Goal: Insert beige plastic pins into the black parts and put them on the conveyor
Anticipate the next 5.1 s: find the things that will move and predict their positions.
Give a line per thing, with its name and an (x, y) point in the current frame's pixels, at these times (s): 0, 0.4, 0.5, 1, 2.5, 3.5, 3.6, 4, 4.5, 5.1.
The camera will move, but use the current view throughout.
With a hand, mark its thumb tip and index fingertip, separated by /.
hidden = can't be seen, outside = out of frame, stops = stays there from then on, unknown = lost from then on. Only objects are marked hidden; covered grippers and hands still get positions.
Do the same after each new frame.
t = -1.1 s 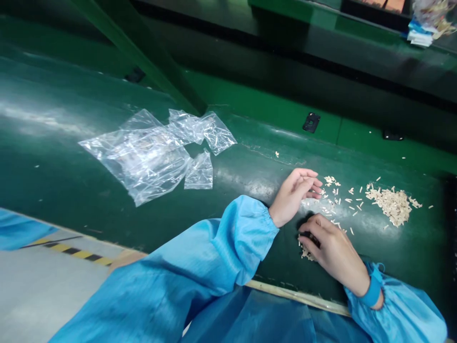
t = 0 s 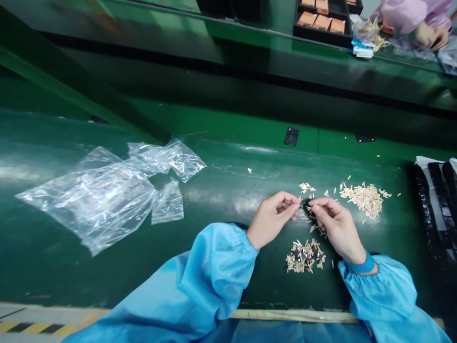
left hand: (301, 207)/(300, 207) (307, 232)/(309, 230) (306, 222)/(308, 219) (302, 211)/(299, 215) (296, 217)/(302, 221) (300, 214)/(303, 215) (300, 215)/(300, 218) (299, 213)/(300, 219) (300, 213)/(299, 219) (300, 242)/(297, 235)
right hand: (313, 206)/(309, 205) (318, 202)/(319, 206) (315, 206)/(315, 209) (304, 215)/(305, 219) (306, 219)/(306, 224) (307, 217)/(307, 222) (308, 217)/(306, 222) (307, 220)/(301, 218) (316, 211)/(313, 214) (304, 233)/(307, 243)

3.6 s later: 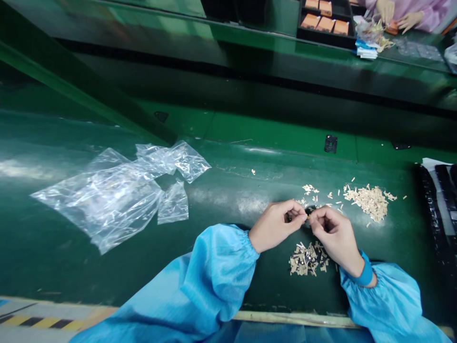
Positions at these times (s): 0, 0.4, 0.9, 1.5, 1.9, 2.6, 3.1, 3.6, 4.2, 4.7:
black plastic plate: (331, 144) (331, 144) (331, 144) (331, 144) (331, 144) (331, 144) (326, 161) (321, 178) (303, 203) (301, 201)
left hand: (303, 217)/(304, 220) (303, 215)/(303, 221) (303, 215)/(303, 221) (303, 244)/(300, 237) (308, 246)/(300, 235) (344, 170)/(342, 166) (349, 151)/(350, 147) (319, 178)/(306, 177) (307, 202)/(290, 206) (304, 202)/(289, 207)
right hand: (311, 219)/(310, 224) (311, 223)/(305, 220) (320, 213)/(316, 216) (308, 236)/(311, 245) (308, 249)/(310, 249) (342, 216)/(340, 221) (365, 199)/(360, 209) (330, 208)/(330, 212) (311, 219)/(314, 222) (312, 221)/(313, 223)

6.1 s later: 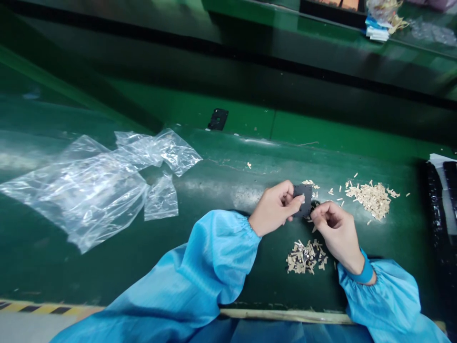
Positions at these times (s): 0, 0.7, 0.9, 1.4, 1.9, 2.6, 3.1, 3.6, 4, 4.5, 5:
left hand: (305, 198)/(289, 203) (306, 198)/(290, 203) (306, 197)/(290, 203) (307, 195)/(291, 202) (307, 197)/(291, 205) (307, 199)/(292, 207) (309, 198)/(304, 191) (305, 195)/(293, 182) (302, 195)/(298, 182) stops
right hand: (312, 215)/(312, 219) (311, 213)/(313, 219) (310, 214)/(313, 219) (312, 213)/(315, 220) (314, 214)/(319, 222) (316, 219)/(318, 227) (328, 202)/(324, 216) (325, 213)/(325, 211) (321, 214)/(324, 211) (322, 211)/(324, 213) (320, 212)/(319, 216)

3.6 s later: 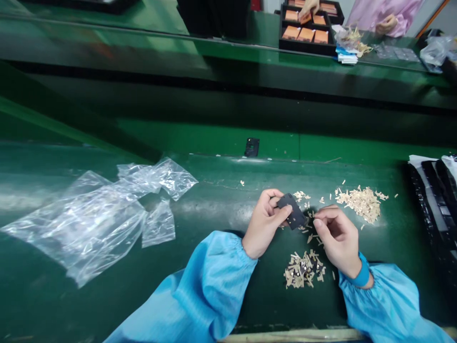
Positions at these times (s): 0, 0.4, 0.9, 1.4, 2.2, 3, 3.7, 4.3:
black plastic plate: (292, 211) (289, 210) (294, 212) (293, 212) (293, 217) (289, 227) (323, 125) (323, 125)
left hand: (294, 206)/(284, 195) (292, 207)/(288, 194) (294, 209)/(289, 197) (294, 208)/(289, 197) (298, 208)/(288, 205) (305, 220)/(301, 212) (289, 195)/(291, 197) (307, 218)/(307, 231)
right hand: (316, 221)/(315, 220) (313, 223)/(315, 220) (313, 220)/(314, 222) (311, 222)/(310, 226) (307, 227)/(310, 206) (307, 225)/(309, 222) (303, 263)/(302, 267) (310, 224)/(312, 228)

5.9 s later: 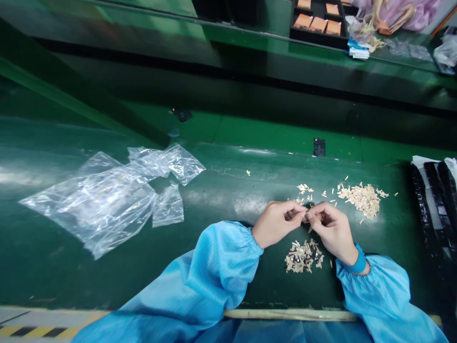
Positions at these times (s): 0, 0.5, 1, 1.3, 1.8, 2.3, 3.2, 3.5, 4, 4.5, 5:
black plastic plate: (183, 114) (183, 114) (183, 114) (183, 114) (183, 114) (183, 114) (183, 114) (183, 114) (241, 148) (302, 183) (304, 200)
left hand: (303, 214)/(308, 215) (296, 205)/(300, 207) (297, 206)/(306, 206) (304, 211)/(304, 215) (303, 211)/(303, 216) (303, 216)/(302, 214) (299, 215)/(295, 209) (252, 147)/(251, 143) (224, 120)/(226, 119) (293, 187)/(286, 176) (302, 201)/(290, 200)
right hand: (307, 215)/(309, 221) (310, 212)/(311, 217) (311, 211)/(312, 216) (309, 213)/(310, 218) (309, 217)/(303, 214) (322, 202)/(321, 211) (309, 226)/(311, 229) (314, 213)/(315, 220) (314, 208)/(314, 212) (313, 211)/(315, 214) (308, 213)/(312, 216)

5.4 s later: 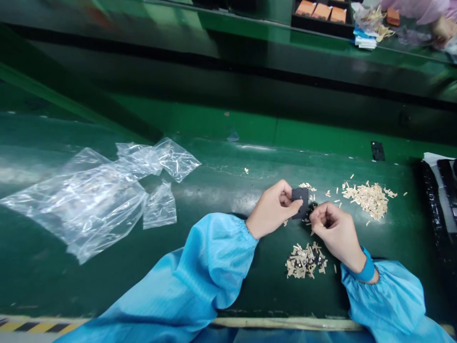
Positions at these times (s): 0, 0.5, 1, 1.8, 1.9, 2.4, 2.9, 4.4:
black plastic plate: (300, 202) (299, 203) (300, 203) (304, 204) (305, 205) (314, 208) (312, 202) (311, 200)
right hand: (310, 218)/(312, 222) (309, 219)/(310, 221) (310, 219)/(311, 221) (305, 219)/(314, 220) (307, 218)/(314, 220) (315, 218)/(318, 225) (321, 205)/(320, 212) (314, 212)/(316, 218)

